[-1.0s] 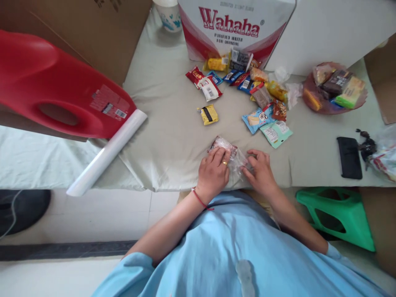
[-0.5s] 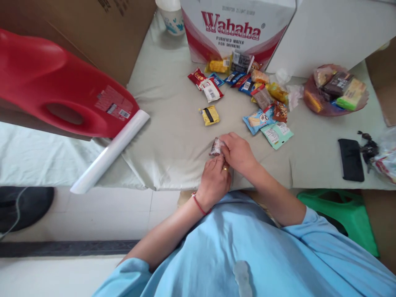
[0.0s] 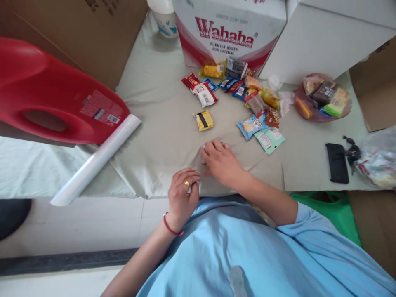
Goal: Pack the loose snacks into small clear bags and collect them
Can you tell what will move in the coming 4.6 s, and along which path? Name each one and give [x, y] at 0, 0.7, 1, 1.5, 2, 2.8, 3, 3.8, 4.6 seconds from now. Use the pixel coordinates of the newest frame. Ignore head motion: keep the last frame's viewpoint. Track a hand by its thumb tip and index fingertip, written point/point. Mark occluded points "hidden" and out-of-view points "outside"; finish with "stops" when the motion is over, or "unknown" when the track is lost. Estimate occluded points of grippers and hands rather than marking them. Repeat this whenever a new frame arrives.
brown snack packet in clear bag: [205, 158] [237, 160] [246, 168] [327, 97] [322, 93] stops
small crumpled clear bag: [286, 102] [286, 102] [286, 102] [286, 102] [286, 102] [287, 100] [292, 119] [251, 171] [225, 171]
left hand: [193, 179]/[202, 181] [241, 163]/[237, 159] [254, 176]/[251, 167] [204, 166]/[206, 166] [204, 172]/[208, 170] [202, 171]/[206, 169] [200, 172]/[205, 170] [250, 181]/[246, 178] [227, 173]/[223, 178]
right hand: [202, 164]/[203, 154] [247, 158]/[238, 151] [254, 176]/[248, 166] [334, 99]/[337, 94] [313, 106]/[317, 108] [280, 113]/[281, 109] [292, 119]/[296, 119] [253, 171]/[250, 167] [229, 176]/[228, 175]

